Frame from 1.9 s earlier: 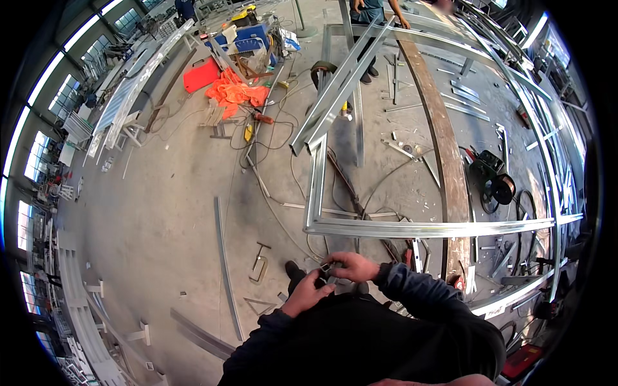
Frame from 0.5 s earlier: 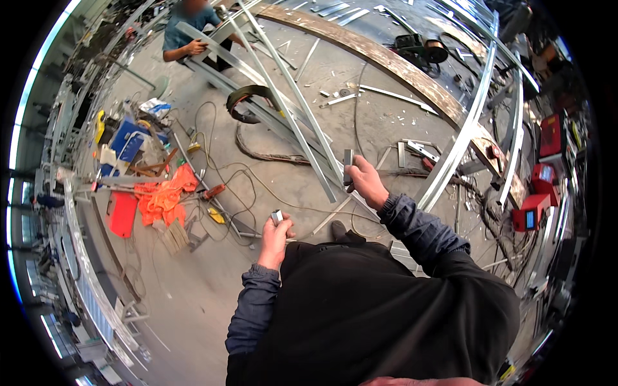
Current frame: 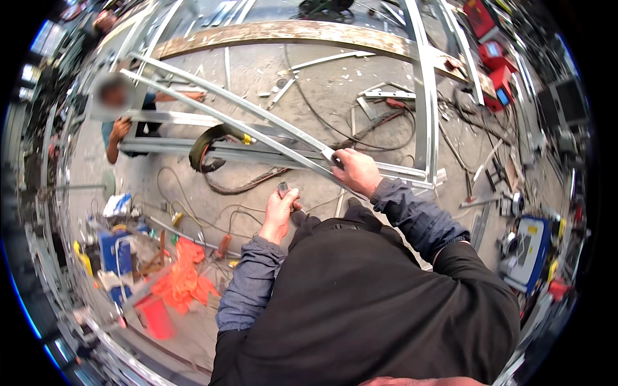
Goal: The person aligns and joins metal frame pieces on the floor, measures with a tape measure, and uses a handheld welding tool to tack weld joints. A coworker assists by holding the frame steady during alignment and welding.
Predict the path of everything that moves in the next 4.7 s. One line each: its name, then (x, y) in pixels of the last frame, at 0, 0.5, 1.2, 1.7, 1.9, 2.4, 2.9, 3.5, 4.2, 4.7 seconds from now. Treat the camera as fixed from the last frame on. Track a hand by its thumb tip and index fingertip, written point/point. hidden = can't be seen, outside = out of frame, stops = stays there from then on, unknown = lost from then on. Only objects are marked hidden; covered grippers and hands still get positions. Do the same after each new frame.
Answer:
short square metal tube piece: (283, 188) (282, 167) (287, 163) (288, 162) (287, 164) (288, 164) (288, 164) (262, 149) (260, 155) (263, 159)
short square metal tube piece: (337, 160) (322, 163) (317, 164) (313, 164) (314, 166) (317, 169) (319, 168) hidden hidden hidden
long thin galvanized tube: (237, 124) (237, 124) (232, 120) (235, 122) (236, 125) (234, 126) (235, 127) (213, 111) stops
long thin galvanized tube: (246, 105) (246, 105) (246, 105) (246, 105) (246, 105) (246, 105) (246, 105) (246, 105) (231, 96) (230, 96)
left hand: (295, 189)/(292, 190) (293, 170)/(286, 164) (279, 166)/(290, 153) (280, 162)/(290, 153) (279, 163)/(290, 153) (280, 164)/(290, 154) (279, 165)/(290, 154) (268, 154)/(263, 140) (266, 161)/(266, 154) (267, 165)/(270, 162)
right hand: (334, 170)/(339, 160) (332, 175)/(333, 166) (327, 180)/(327, 173) (322, 189)/(324, 173) (317, 192)/(324, 178) (317, 190)/(328, 183) (317, 188)/(328, 186) (329, 189)/(336, 177) (335, 189)/(339, 146) (333, 190)/(338, 146)

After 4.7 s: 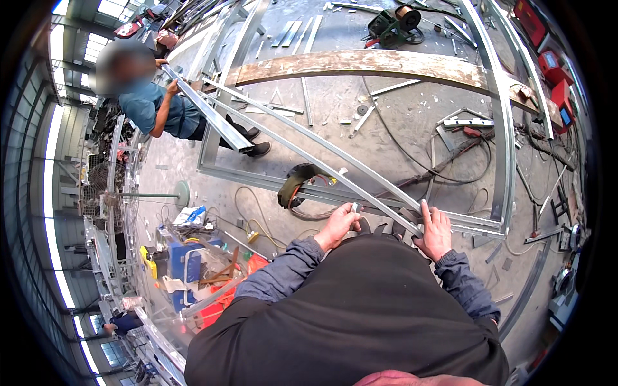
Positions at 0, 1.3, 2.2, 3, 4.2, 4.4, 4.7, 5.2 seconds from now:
short square metal tube piece: (354, 207) (355, 226) (358, 229) (356, 224) (352, 214) (341, 211) (387, 203) hidden
short square metal tube piece: hidden hidden hidden hidden hidden hidden (466, 231) (470, 253)
long thin galvanized tube: (309, 157) (327, 164) (322, 168) (308, 156) (320, 167) (332, 171) (355, 184) (356, 187)
long thin galvanized tube: (323, 143) (345, 154) (339, 155) (312, 140) (333, 156) (345, 162) (361, 173) (363, 177)
wide galvanized metal bar: (206, 107) (333, 159) (327, 162) (311, 150) (323, 162) (335, 166) (359, 178) (359, 181)
left hand: (358, 214)/(362, 210) (352, 232)/(361, 220) (354, 234)/(363, 224) (354, 228)/(360, 218) (354, 219)/(360, 208) (342, 217)/(347, 208) (384, 213)/(398, 194) (389, 225)/(418, 192)
right hand: (417, 240)/(426, 200) (416, 238)/(425, 206) (417, 241)/(424, 217) (421, 237)/(426, 218) (415, 242)/(421, 217) (411, 239)/(420, 209) (456, 233)/(470, 219) (471, 253)/(476, 250)

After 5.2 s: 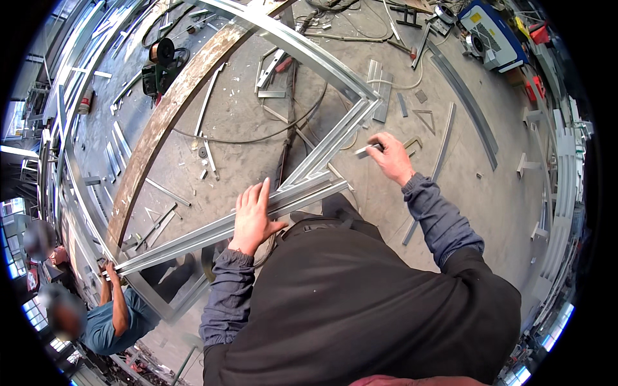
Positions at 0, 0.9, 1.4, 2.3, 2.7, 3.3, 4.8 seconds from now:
short square metal tube piece: (367, 150) (332, 166) (338, 163) (331, 170) hidden hidden hidden
long thin galvanized tube: (227, 234) (232, 233) (240, 227) (250, 222) (226, 234) (183, 241) (202, 238)
long thin galvanized tube: (222, 223) (228, 219) (233, 217) (245, 209) (220, 224) (177, 232) (197, 228)
wide galvanized metal bar: (224, 229) (229, 226) (236, 222) (247, 215) (223, 229) (180, 237) (199, 234)
left hand: (283, 221)/(268, 178) (282, 221)/(272, 192) (273, 223)/(267, 194) (272, 219)/(263, 194) (278, 215)/(270, 195) (282, 198)/(280, 184) (214, 231)/(211, 219)
right hand: (368, 149)/(369, 140) (337, 160)/(329, 166) (343, 157)/(332, 165) (334, 158)/(331, 158) (347, 154)/(339, 154) (329, 182)/(306, 159) (318, 193)/(302, 171)

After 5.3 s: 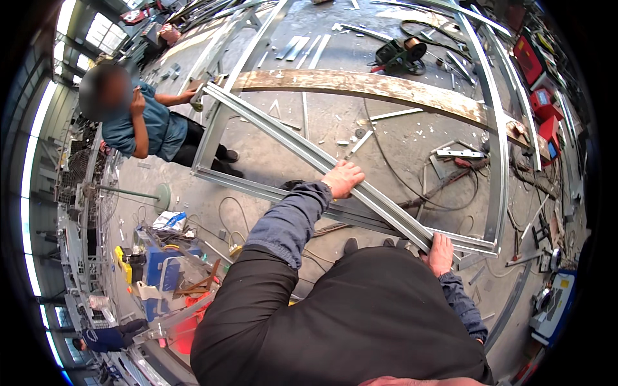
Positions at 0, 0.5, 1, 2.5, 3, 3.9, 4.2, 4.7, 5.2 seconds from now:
long thin galvanized tube: (317, 166) (313, 163) (317, 167) (325, 171) (323, 170) (368, 207) (370, 212) (382, 222) (383, 222)
long thin galvanized tube: (323, 155) (319, 152) (323, 156) (332, 161) (330, 161) (378, 198) (379, 203) (390, 213) (392, 213)
wide galvanized metal bar: (320, 160) (316, 157) (319, 161) (328, 165) (326, 165) (373, 202) (374, 207) (386, 217) (388, 217)
left hand: (348, 194)/(359, 179) (349, 191)/(360, 180) (350, 196)/(362, 179) (351, 200)/(361, 178) (348, 191)/(359, 178) (331, 185)/(349, 171) (322, 183)/(343, 168) stops
right hand: (421, 254)/(435, 234) (422, 255)/(435, 235) (423, 254)/(436, 234) (420, 255)/(435, 233) (419, 254)/(433, 235) (413, 243)/(424, 229) (406, 244)/(422, 229) (430, 276)/(444, 266) (433, 273)/(441, 265)

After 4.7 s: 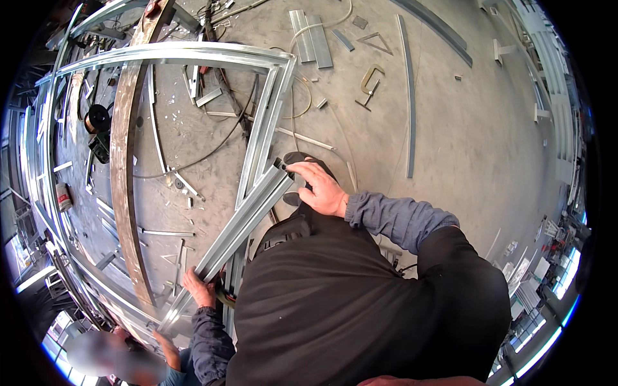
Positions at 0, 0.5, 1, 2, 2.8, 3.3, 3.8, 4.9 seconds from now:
long thin galvanized tube: (235, 246) (234, 244) (237, 248) (228, 251) (217, 264) (221, 261) (212, 270) (176, 350)
long thin galvanized tube: (225, 236) (225, 233) (228, 233) (220, 238) (209, 253) (213, 250) (204, 260) (170, 341)
wide galvanized metal bar: (230, 241) (230, 238) (232, 240) (224, 245) (212, 259) (216, 256) (207, 265) (171, 350)
left hand: (209, 281)/(193, 266) (209, 280)/(193, 266) (214, 283)/(195, 270) (218, 283)/(198, 268) (214, 273)/(197, 263) (216, 274)/(199, 264) (218, 276)/(202, 265) (220, 276)/(197, 289)
right hand: (302, 188)/(291, 167) (297, 185)/(288, 170) (302, 187)/(289, 174) (311, 177)/(295, 164) (275, 201)/(245, 191) (264, 201)/(248, 194) (269, 198)/(249, 195) (287, 183)/(254, 170)

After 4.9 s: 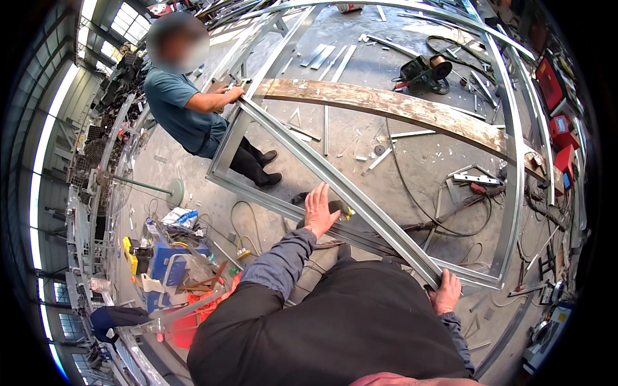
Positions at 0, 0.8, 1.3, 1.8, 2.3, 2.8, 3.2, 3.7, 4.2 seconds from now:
long thin galvanized tube: (336, 187) (301, 162) (245, 152) (245, 152) (245, 152) (245, 152) (245, 152) (303, 201) (370, 229)
long thin galvanized tube: (344, 179) (309, 153) (258, 143) (258, 143) (258, 143) (258, 143) (258, 143) (314, 187) (378, 217)
wide galvanized metal bar: (340, 182) (304, 157) (246, 147) (246, 147) (246, 147) (246, 147) (246, 147) (305, 195) (375, 225)
handheld welding gun with sleeved cable: (349, 211) (344, 206) (322, 203) (295, 197) (291, 200) (297, 180) (353, 152) (458, 243) (462, 351)
left hand: (339, 214)/(331, 186) (327, 219)/(330, 209) (289, 214)/(298, 199) (250, 221)/(259, 206) (240, 274)/(240, 250) (287, 271)/(284, 260) (348, 256)/(349, 241) (377, 250)/(393, 237) (395, 256)/(418, 237)
right hand: (427, 291)/(445, 269) (432, 295)/(452, 273) (356, 242)/(360, 233) (314, 200)/(310, 218) (282, 215)/(282, 220) (272, 212)/(280, 197) (335, 168)/(325, 167) (453, 262)/(445, 252) (455, 358)/(457, 341)

